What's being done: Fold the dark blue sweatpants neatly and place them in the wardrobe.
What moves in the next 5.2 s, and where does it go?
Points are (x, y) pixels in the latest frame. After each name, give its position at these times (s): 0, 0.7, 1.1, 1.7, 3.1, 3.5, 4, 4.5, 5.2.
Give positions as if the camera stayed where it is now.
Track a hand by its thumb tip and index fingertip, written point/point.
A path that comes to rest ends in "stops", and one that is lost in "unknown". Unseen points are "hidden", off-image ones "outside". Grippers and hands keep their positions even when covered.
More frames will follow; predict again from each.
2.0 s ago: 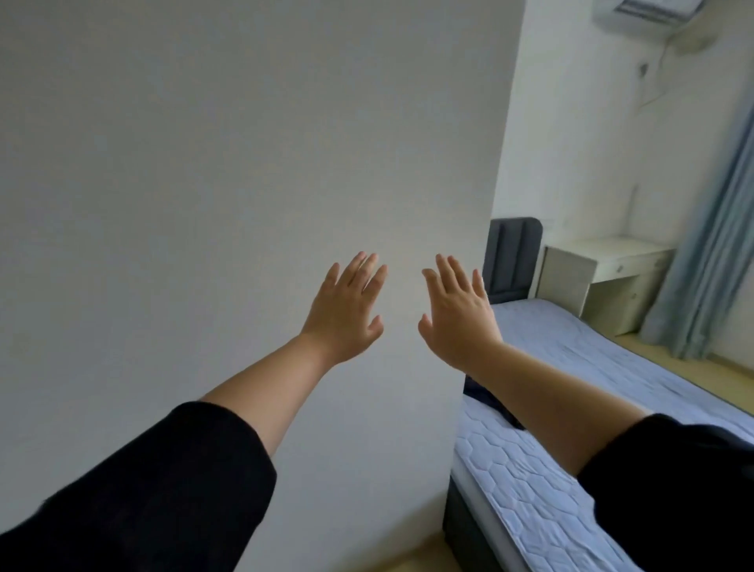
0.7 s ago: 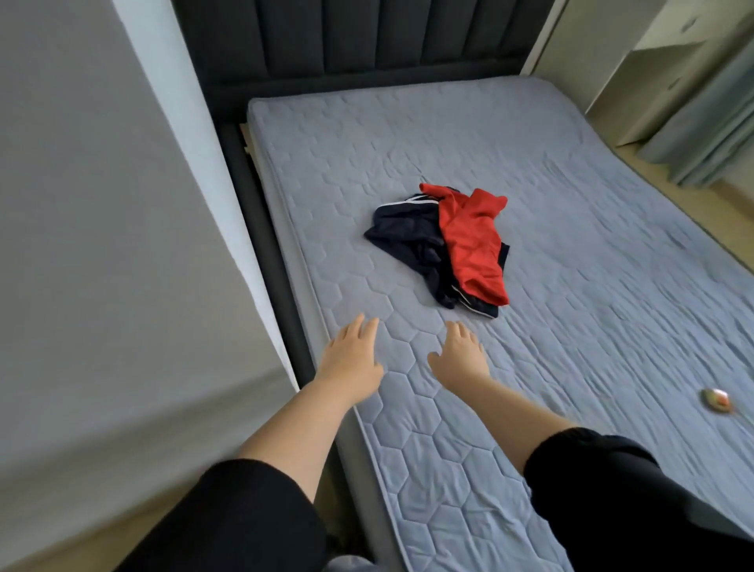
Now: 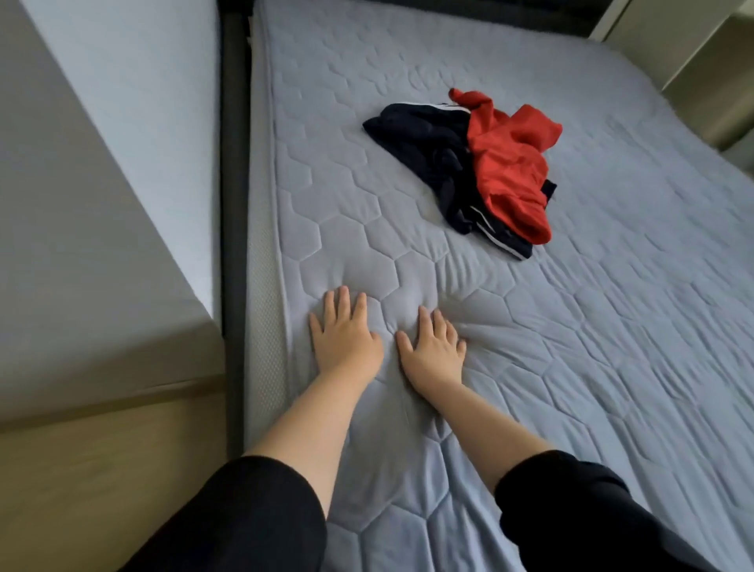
dark blue sweatpants with white stripes: (438, 159) (438, 159) (433, 179) (429, 198) (372, 336) (420, 343) (426, 337) (390, 295) (423, 257)
red sports jacket: (512, 165) (512, 165) (512, 165) (512, 165) (533, 303) (726, 329) hidden hidden hidden
left hand: (372, 326)/(359, 287) (385, 302)/(380, 270) (373, 284)/(368, 259) (351, 289)/(348, 277) (395, 374)/(353, 314) (411, 394)/(385, 320) (463, 365)/(478, 307) (446, 250)/(390, 146) (745, 91)/outside
right hand: (401, 331)/(424, 306) (445, 235)/(453, 221) (404, 274)/(402, 276) (449, 269)/(484, 220) (442, 358)/(412, 304) (636, 324)/(653, 302) (501, 409)/(506, 309) (545, 205)/(520, 221) outside/(575, 34)

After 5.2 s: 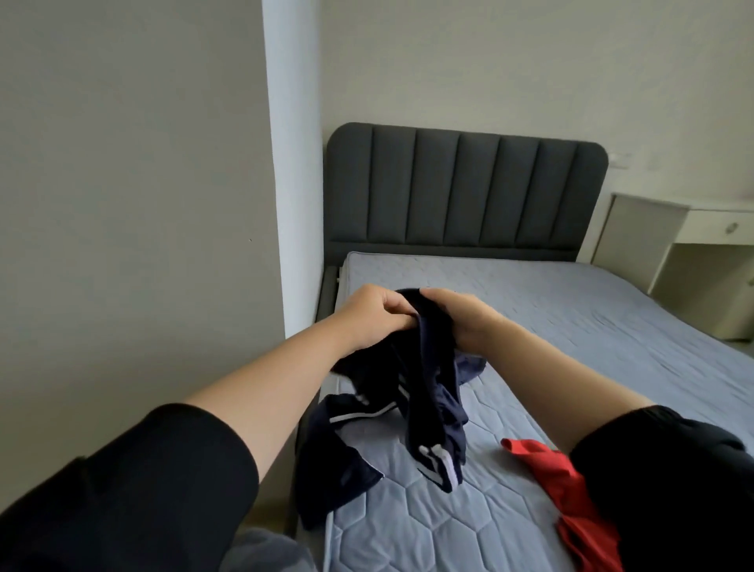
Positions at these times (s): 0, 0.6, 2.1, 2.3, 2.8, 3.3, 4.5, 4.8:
dark blue sweatpants with white stripes: (406, 383) (382, 422) outside outside outside outside outside outside
left hand: (413, 319)/(420, 320) (408, 328)/(398, 336) outside outside outside outside outside outside
right hand: (418, 295)/(410, 305) (416, 363)/(415, 365) outside (33, 45)/(14, 50) outside outside outside outside

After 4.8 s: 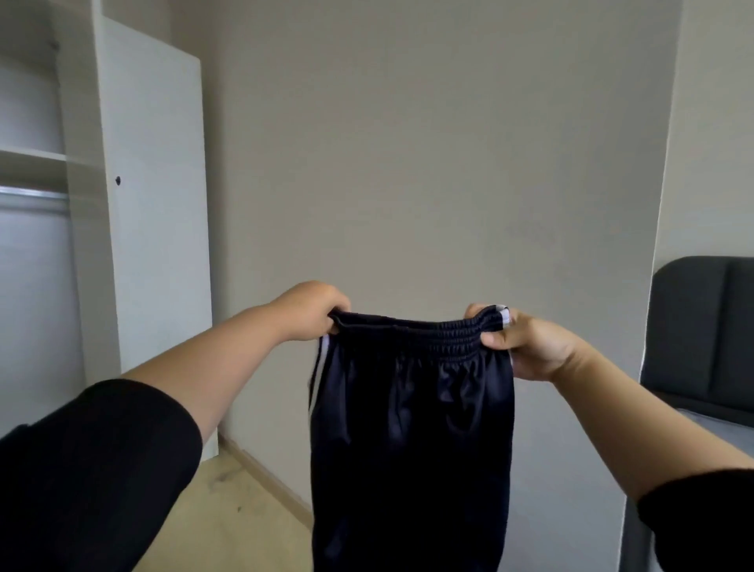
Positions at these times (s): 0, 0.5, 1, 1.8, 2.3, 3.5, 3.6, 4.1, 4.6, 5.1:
dark blue sweatpants with white stripes: (412, 448) (427, 456) (436, 454) (444, 451) (442, 441) (450, 438) (451, 434) (422, 436) (498, 418) outside
left hand: (330, 322)/(339, 326) (423, 328)/(424, 322) (412, 340)/(424, 340) (431, 337)/(431, 320) (435, 314)/(439, 287) (481, 332)/(466, 305) (476, 360)/(467, 318) (417, 387)/(416, 390) (457, 456)/(474, 445) outside
right hand: (479, 340)/(468, 333) (446, 356)/(431, 343) (448, 343)/(441, 333) (473, 326)/(464, 323) (491, 322)/(489, 298) (473, 299)/(472, 299) (467, 300)/(467, 298) (433, 336)/(435, 334) (555, 376)/(546, 371) outside

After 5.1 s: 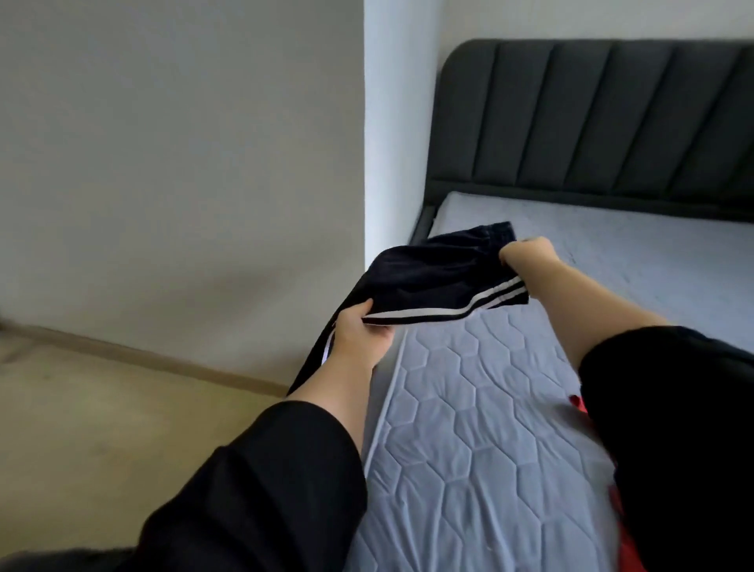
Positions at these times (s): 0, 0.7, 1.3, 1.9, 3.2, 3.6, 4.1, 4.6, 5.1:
dark blue sweatpants with white stripes: (412, 283) (441, 402) (458, 412) (512, 422) (474, 414) (472, 409) (458, 406) stops
left hand: (380, 301)/(385, 285) (432, 415)/(430, 391) (460, 418)/(455, 389) (513, 431)/(510, 405) (356, 419)/(355, 439) (348, 396)/(352, 404) (322, 359)/(310, 373) (310, 355)/(318, 356) (282, 377)/(288, 380)
right hand: (510, 260)/(510, 261) (456, 409)/(464, 389) (562, 412)/(588, 436) (676, 432)/(710, 422) (368, 436)/(373, 409) (393, 437)/(384, 424) (385, 426)/(377, 421) (381, 443)/(385, 404) (400, 438)/(380, 397)

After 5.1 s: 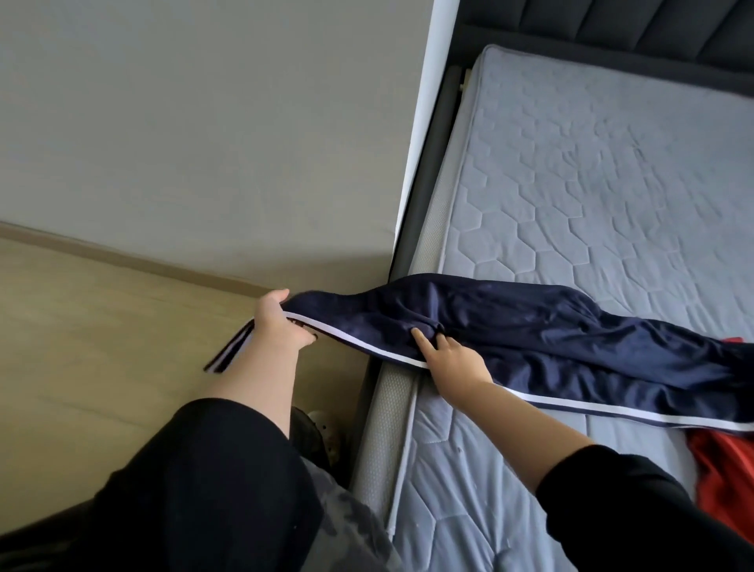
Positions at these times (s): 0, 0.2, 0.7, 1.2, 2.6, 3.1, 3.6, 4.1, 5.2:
dark blue sweatpants with white stripes: (518, 342) (529, 342) (558, 344) (529, 342) (537, 341) (531, 335) (487, 326) (488, 328) (480, 332)
left hand: (293, 295)/(300, 297) (302, 301)/(293, 310) (429, 315)/(434, 301) (435, 277)/(439, 277) (501, 387)/(549, 376) (526, 384)/(541, 367) (528, 342)/(500, 334) (472, 340)/(459, 328) (460, 305)/(468, 326)
right hand: (442, 367)/(417, 320) (431, 375)/(418, 325) (502, 301)/(497, 302) (517, 271)/(518, 269) (707, 403)/(737, 447) (690, 352)/(703, 354) (565, 414)/(563, 355) (567, 391)/(562, 377) (576, 259)/(575, 268)

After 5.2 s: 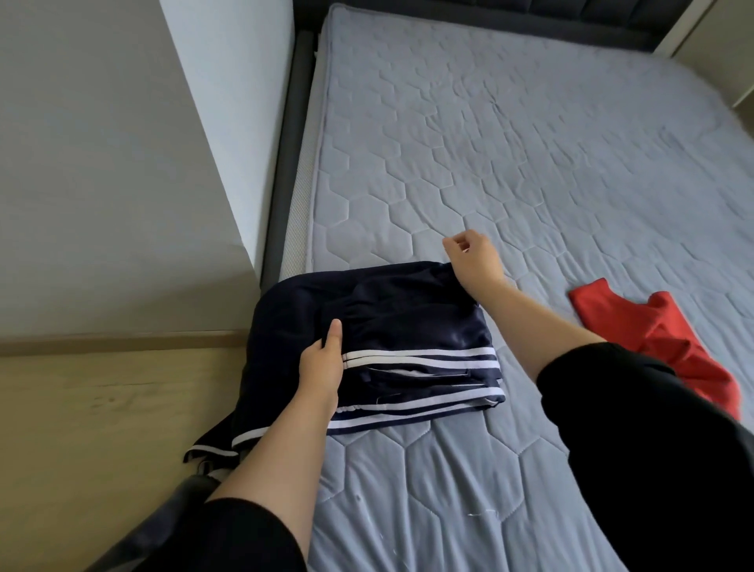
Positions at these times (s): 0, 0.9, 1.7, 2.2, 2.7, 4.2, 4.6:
dark blue sweatpants with white stripes: (365, 342) (370, 343) (365, 331) (373, 336) (460, 335) (401, 331) (425, 349)
left hand: (335, 318)/(350, 340) (339, 313)/(344, 345) (371, 383)/(383, 369) (395, 369)/(388, 331) (522, 402)/(513, 357) (401, 356)/(389, 328) (429, 375)/(423, 345)
right hand: (446, 238)/(449, 247) (442, 259)/(456, 267) (468, 376)/(461, 362) (440, 310)/(446, 328) (677, 306)/(682, 313) (480, 326)/(480, 334) (543, 352)/(543, 358)

